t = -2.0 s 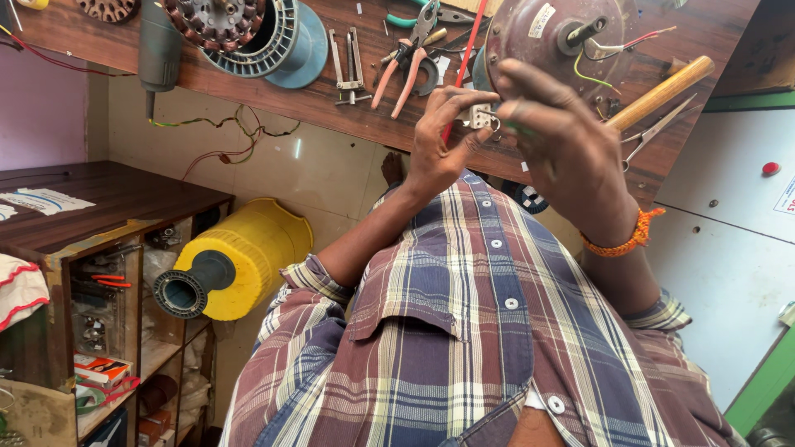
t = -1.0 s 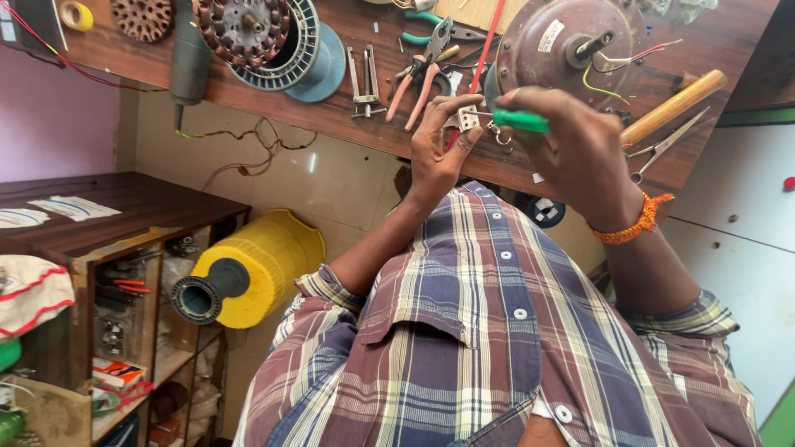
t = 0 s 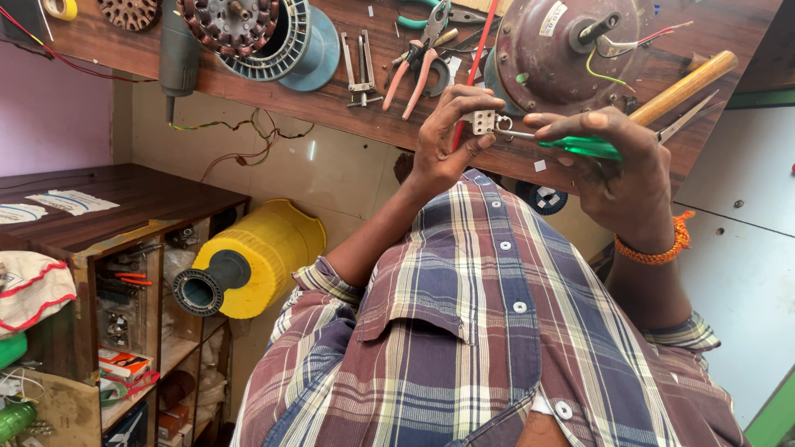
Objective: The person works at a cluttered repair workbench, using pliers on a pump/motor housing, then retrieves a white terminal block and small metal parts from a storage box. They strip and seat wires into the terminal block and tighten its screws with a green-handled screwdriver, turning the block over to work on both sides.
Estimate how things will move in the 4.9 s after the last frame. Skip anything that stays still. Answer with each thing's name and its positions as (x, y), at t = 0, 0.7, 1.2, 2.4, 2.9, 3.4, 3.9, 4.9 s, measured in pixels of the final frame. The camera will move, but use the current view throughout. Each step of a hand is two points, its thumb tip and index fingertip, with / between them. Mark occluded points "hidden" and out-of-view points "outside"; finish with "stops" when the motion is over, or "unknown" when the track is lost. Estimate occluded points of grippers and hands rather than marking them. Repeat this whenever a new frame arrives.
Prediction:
green-handled screwdriver: (571, 144) (572, 158) (533, 147) (527, 140) (557, 115) (545, 158) (550, 156) (564, 151)
white terminal block: (483, 122) (487, 124) (484, 122) (475, 118) (474, 123) (435, 105) (411, 111) (508, 141)
left hand: (494, 137)/(497, 104) (499, 141)/(502, 107) (497, 134)/(499, 103) (489, 130)/(484, 98) (490, 135)/(484, 103) (439, 117)/(439, 81) (389, 105)/(409, 86) (506, 158)/(513, 127)
right hand: (561, 149)/(587, 112) (565, 166)/(589, 140) (533, 165)/(523, 149) (518, 142)/(535, 104) (536, 114)/(583, 78) (527, 151)/(528, 143) (512, 141)/(513, 137) (524, 141)/(529, 135)

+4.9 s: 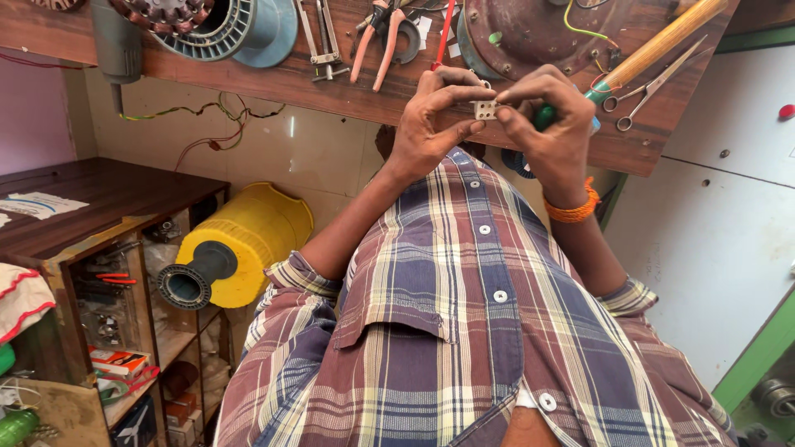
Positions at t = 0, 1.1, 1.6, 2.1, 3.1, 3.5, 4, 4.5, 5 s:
green-handled screwdriver: (544, 117) (562, 142) (579, 96) (565, 93) (573, 97) (555, 96) (515, 93) (514, 70) (528, 69)
white terminal block: (484, 109) (477, 91) (484, 100) (486, 109) (483, 105) (482, 105) (468, 104) stops
left hand: (484, 128)/(489, 94) (476, 108)/(481, 78) (482, 116)/(490, 84) (486, 122)/(491, 94) (484, 117)/(488, 90) (484, 117)/(486, 90) (467, 115)/(467, 88) (469, 109)/(469, 81) (472, 114)/(463, 77)
right hand: (501, 108)/(506, 102) (556, 144)/(586, 99) (546, 98)/(638, 59) (540, 91)/(609, 66) (536, 92)/(590, 84) (525, 91)/(574, 64) (505, 95)/(525, 74) (496, 112)/(523, 41) (511, 69)/(544, 29)

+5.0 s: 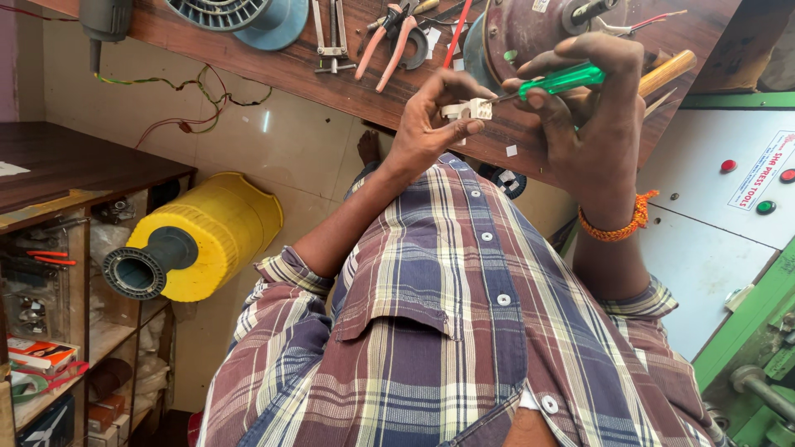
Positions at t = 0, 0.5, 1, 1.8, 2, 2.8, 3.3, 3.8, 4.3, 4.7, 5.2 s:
green-handled screwdriver: (549, 84) (551, 114) (550, 128) (557, 107) (562, 110) (546, 103) (522, 115) (515, 113) (521, 112) (546, 107) (584, 185)
white terminal block: (478, 109) (478, 136) (479, 140) (480, 130) (480, 123) (468, 124) (472, 136) (468, 135) (461, 132) (466, 127) (458, 105)
left hand: (479, 124)/(473, 88) (471, 142)/(476, 122) (474, 149)/(476, 125) (479, 142)/(481, 116) (480, 137)/(478, 108) (460, 133)/(467, 108) (460, 152)/(470, 123) (460, 148)/(466, 118) (456, 146)/(456, 114) (462, 141)/(461, 113) (456, 112)/(459, 93)
right hand: (531, 83)/(573, 49) (534, 110)/(579, 84) (528, 126)/(573, 99) (539, 108)/(603, 59) (536, 126)/(598, 86) (533, 97)/(577, 48) (528, 117)/(542, 71) (502, 139)/(513, 97) (542, 123)/(560, 89) (579, 102)/(601, 69) (618, 173)/(613, 160)

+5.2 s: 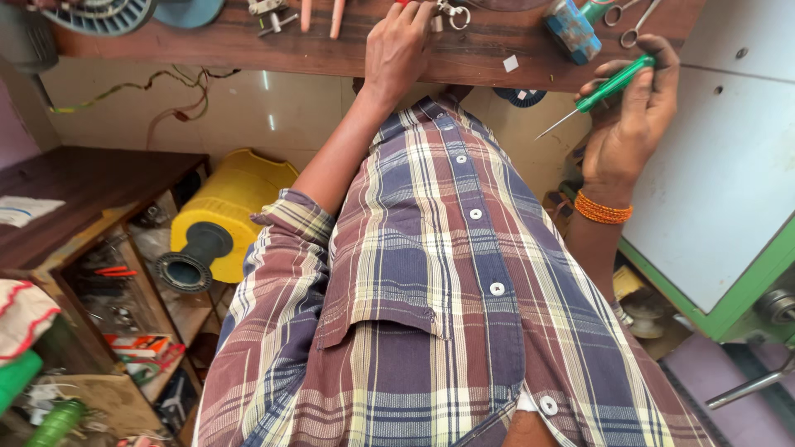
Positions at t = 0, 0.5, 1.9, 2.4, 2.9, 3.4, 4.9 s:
green-handled screwdriver: (604, 91) (597, 91) (492, 30) (507, 35) (463, 52) (449, 68) (489, 43)
white terminal block: (435, 22) (423, 24) (351, 49) (359, 49) (393, 77) (404, 88) (395, 59)
left hand: (435, 31)/(432, 7) (425, 25)/(423, 4) (356, 46)/(352, 37) (359, 58)/(359, 37) (382, 95)/(391, 56) (402, 106)/(402, 73) (383, 76)/(407, 38)
right hand: (647, 66)/(640, 48) (632, 70)/(622, 55) (477, 22)/(485, 11) (453, 13)/(453, 11) (421, 59)/(422, 51) (416, 85)/(414, 74) (457, 51)/(530, 3)

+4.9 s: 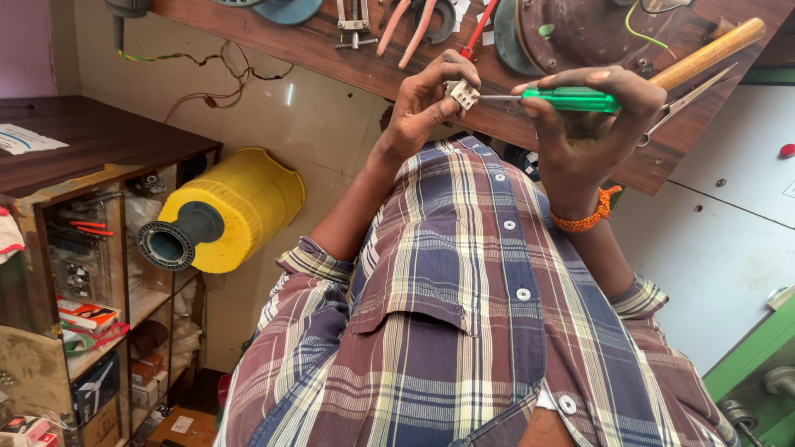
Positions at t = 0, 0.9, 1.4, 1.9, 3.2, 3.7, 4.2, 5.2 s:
green-handled screwdriver: (556, 98) (514, 97) (528, 89) (527, 88) (541, 71) (533, 91) (601, 172) hidden
white terminal block: (463, 94) (455, 94) (460, 92) (461, 90) (461, 94) (474, 91) (484, 41) (419, 84)
left hand: (451, 104)/(476, 81) (447, 105)/(466, 78) (455, 104)/(470, 75) (460, 104)/(473, 77) (456, 110)/(472, 78) (471, 104)/(483, 75) (483, 67)/(495, 42) (422, 41)/(431, 50)
right hand: (526, 98)/(600, 75) (498, 106)/(525, 91) (492, 97)/(534, 54) (502, 88)/(542, 39) (502, 89)/(557, 40) (501, 84)/(559, 52) (586, 161)/(626, 146) (562, 77)/(579, 71)

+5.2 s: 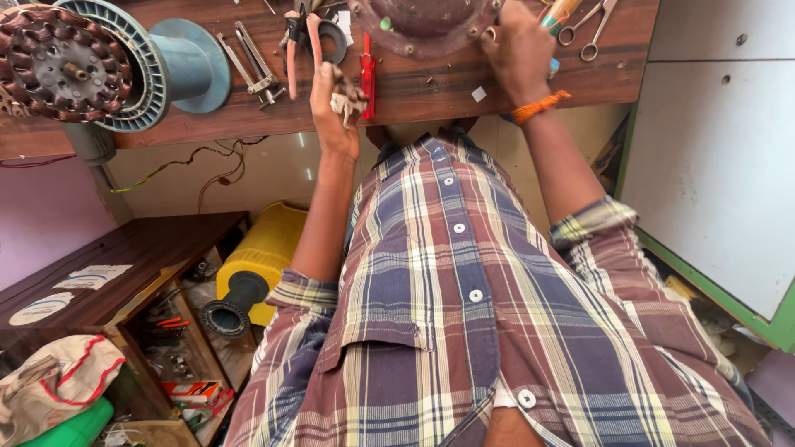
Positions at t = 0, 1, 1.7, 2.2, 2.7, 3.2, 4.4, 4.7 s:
green-handled screwdriver: hidden (508, 139) (521, 88) (522, 86) (495, 93) (466, 102) (459, 98) (454, 100)
white terminal block: (344, 106) (457, 96) (455, 90) (455, 92) (453, 100) (445, 102) (441, 98) (439, 96)
left hand: (326, 68)/(340, 70) (461, 113)/(464, 81) (457, 103)/(458, 75) (457, 105)/(459, 77) (454, 111)/(457, 88) (447, 113)/(450, 90) (444, 110)/(447, 87) (444, 108)/(443, 84)
right hand: (480, 30)/(494, 16) (509, 139)/(523, 112) (494, 95)/(545, 50) (495, 88)/(536, 67) (468, 97)/(503, 61) (460, 107)/(463, 76) (460, 117)/(462, 83) (450, 123)/(454, 89)

